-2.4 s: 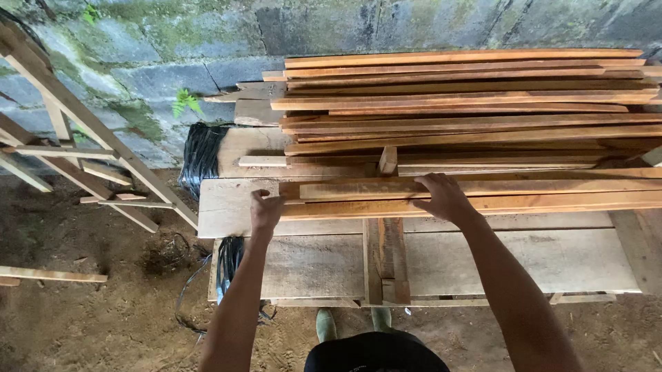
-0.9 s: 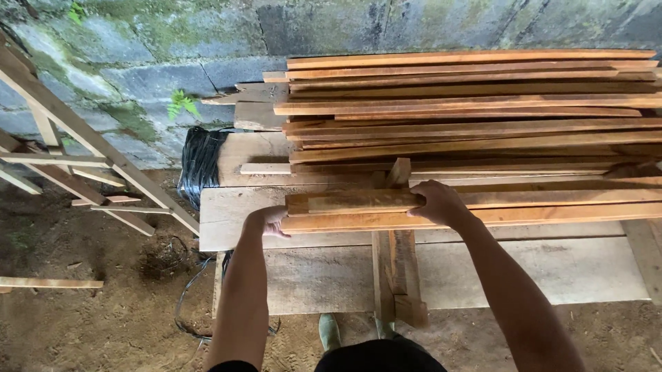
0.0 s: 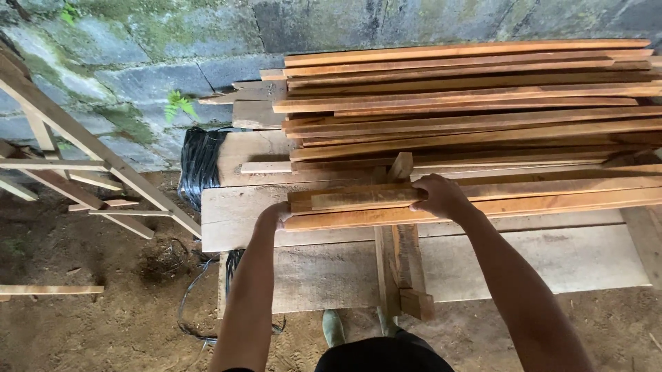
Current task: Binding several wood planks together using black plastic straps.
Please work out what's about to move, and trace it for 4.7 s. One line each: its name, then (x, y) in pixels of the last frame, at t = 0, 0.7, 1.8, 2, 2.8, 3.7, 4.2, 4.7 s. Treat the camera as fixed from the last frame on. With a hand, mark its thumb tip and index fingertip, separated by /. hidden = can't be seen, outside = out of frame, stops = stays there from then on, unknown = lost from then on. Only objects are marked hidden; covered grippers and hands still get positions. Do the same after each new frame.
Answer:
left hand: (306, 210)/(304, 209) (284, 208)/(291, 208) (276, 216)/(283, 206) (274, 216)/(281, 206) (280, 215)/(283, 203) (284, 221)/(285, 204) stops
right hand: (408, 210)/(414, 190) (410, 206)/(418, 193) (402, 210)/(406, 183) (403, 210)/(407, 184) (400, 209)/(402, 188) (382, 208)/(380, 192) (379, 205)/(378, 193) (378, 203)/(370, 196)

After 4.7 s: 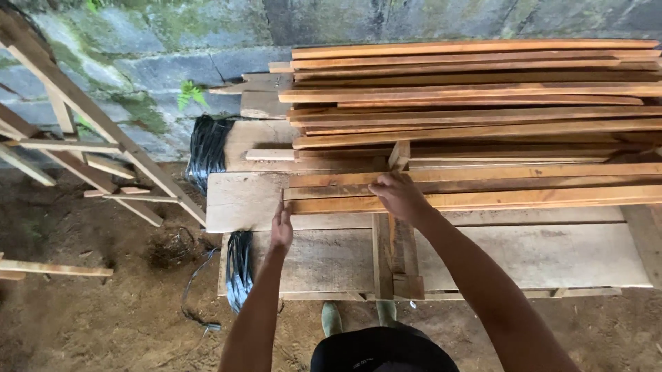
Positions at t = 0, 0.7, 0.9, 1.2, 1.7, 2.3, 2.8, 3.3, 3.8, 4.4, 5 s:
left hand: (286, 208)/(282, 191) (290, 185)/(292, 190) (286, 181)/(288, 181) (284, 179)/(285, 176) (288, 176)/(295, 187) (300, 187)/(302, 182) (318, 188)/(317, 179) (297, 191)/(298, 191) (310, 193)/(311, 191) (297, 197)/(300, 196) (294, 195)/(300, 193)
right hand: (376, 195)/(369, 188) (366, 193)/(365, 174) (354, 187)/(357, 160) (350, 189)/(353, 172) (353, 188)/(357, 174) (355, 182)/(363, 163) (354, 183)/(367, 171) (355, 187)/(366, 176) (353, 188)/(365, 179) (353, 193)/(361, 179) (350, 191)/(358, 173)

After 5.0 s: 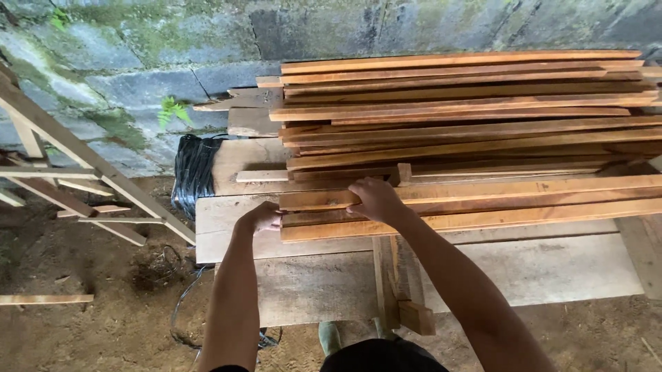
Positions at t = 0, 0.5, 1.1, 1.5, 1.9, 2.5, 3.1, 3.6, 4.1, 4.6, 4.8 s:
long orange wood plank with dark marks: (473, 191) (467, 193) (464, 192) (460, 192) (454, 192) (454, 188) (455, 183) stops
left hand: (286, 215)/(292, 212) (279, 218)/(284, 217) (277, 217)/(278, 220) (261, 216)/(281, 211) (261, 218)/(279, 211) (265, 215)/(272, 209) (271, 206)/(279, 197) (266, 209)/(273, 196) (276, 208)/(279, 198) (271, 210)/(275, 198) (269, 207)/(276, 195)
right hand: (347, 212)/(353, 193) (346, 212)/(351, 191) (343, 213)/(347, 188) (336, 209)/(345, 192) (326, 211)/(337, 195) (329, 205)/(336, 191) (342, 194)/(344, 183) (350, 198)/(353, 187) (349, 188)/(353, 186) (348, 203)/(357, 197) (350, 201)/(360, 198)

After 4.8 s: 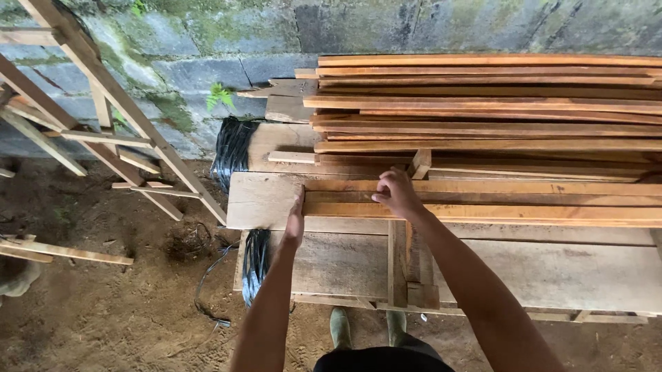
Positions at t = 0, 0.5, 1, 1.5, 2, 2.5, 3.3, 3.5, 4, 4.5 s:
left hand: (294, 196)/(302, 186) (291, 194)/(301, 184) (296, 205)/(303, 195) (296, 206)/(301, 195) (303, 197)/(303, 200) (295, 195)/(303, 198) (295, 204)/(299, 193) (297, 204)/(298, 193) (299, 210)/(301, 199) (298, 208)/(296, 195)
right hand: (372, 197)/(382, 195) (371, 197)/(382, 188) (378, 198)/(382, 179) (375, 199)/(383, 180) (374, 203)/(380, 193) (373, 211)/(375, 188) (364, 225)/(351, 205) (362, 226)/(351, 203) stops

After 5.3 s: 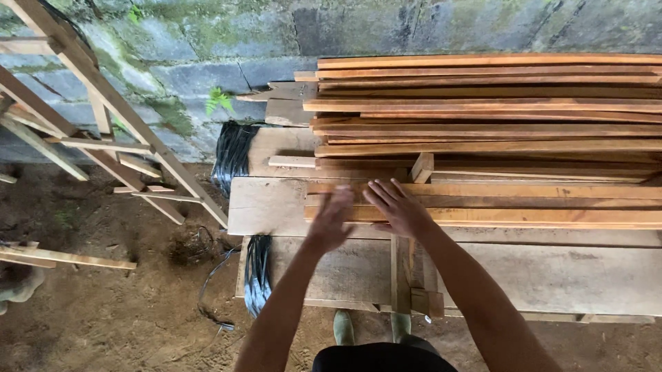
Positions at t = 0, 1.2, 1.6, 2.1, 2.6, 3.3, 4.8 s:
left hand: (348, 211)/(348, 184) (365, 222)/(365, 178) (367, 227)/(366, 182) (463, 223)/(470, 179) (465, 228)/(456, 179) (468, 226)/(463, 179) (519, 231)/(522, 179)
right hand: (370, 229)/(366, 191) (433, 227)/(442, 185) (506, 231)/(522, 179) (504, 222)/(521, 173) (525, 229)/(526, 180) (526, 226)/(535, 173) (636, 233)/(631, 177)

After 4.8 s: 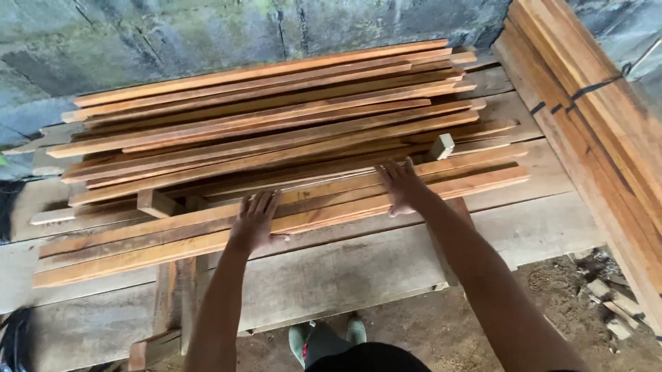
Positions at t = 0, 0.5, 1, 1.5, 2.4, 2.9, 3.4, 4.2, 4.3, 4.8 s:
long orange wood plank: (321, 216) (321, 216) (321, 216) (321, 216) (300, 213) (302, 225) (307, 239) (315, 242) stops
left hand: (290, 239)/(277, 189) (287, 237)/(274, 188) (280, 238)/(266, 199) (247, 252)/(251, 215) (241, 234)/(247, 200) (240, 242)/(250, 210) (243, 259)/(256, 227) (246, 262)/(254, 247) (239, 272)/(245, 255) (256, 271)/(249, 265)
right hand: (392, 216)/(378, 167) (372, 215)/(366, 175) (372, 216)/(369, 176) (374, 219)/(367, 184) (370, 209)/(358, 174) (375, 220)/(363, 188) (382, 235)/(372, 204) (389, 242)/(384, 223) (390, 245)/(387, 227) (372, 236)/(376, 237)

